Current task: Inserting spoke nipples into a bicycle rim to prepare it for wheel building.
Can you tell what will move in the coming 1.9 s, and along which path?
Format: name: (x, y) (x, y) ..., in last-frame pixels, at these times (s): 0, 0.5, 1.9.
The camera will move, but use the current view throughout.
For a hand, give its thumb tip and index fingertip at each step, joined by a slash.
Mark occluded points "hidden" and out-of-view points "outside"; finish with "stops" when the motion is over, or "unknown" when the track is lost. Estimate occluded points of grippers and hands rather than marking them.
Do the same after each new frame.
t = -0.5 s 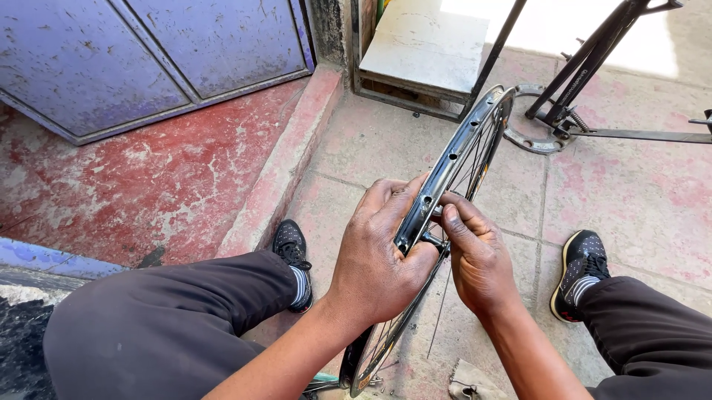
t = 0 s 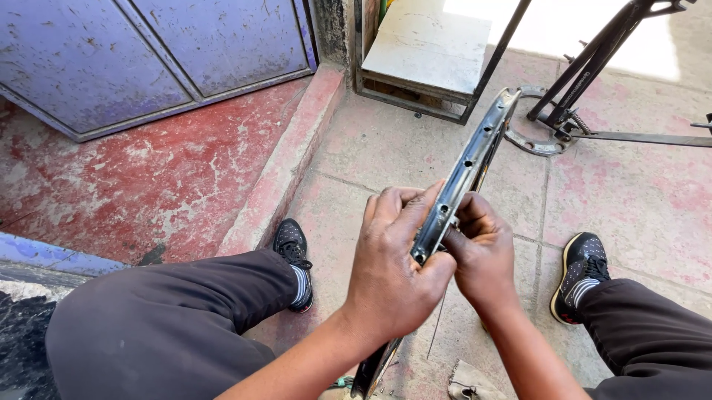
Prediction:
right hand: (433, 224)/(436, 209) (440, 228)/(451, 209) (433, 237)/(452, 238)

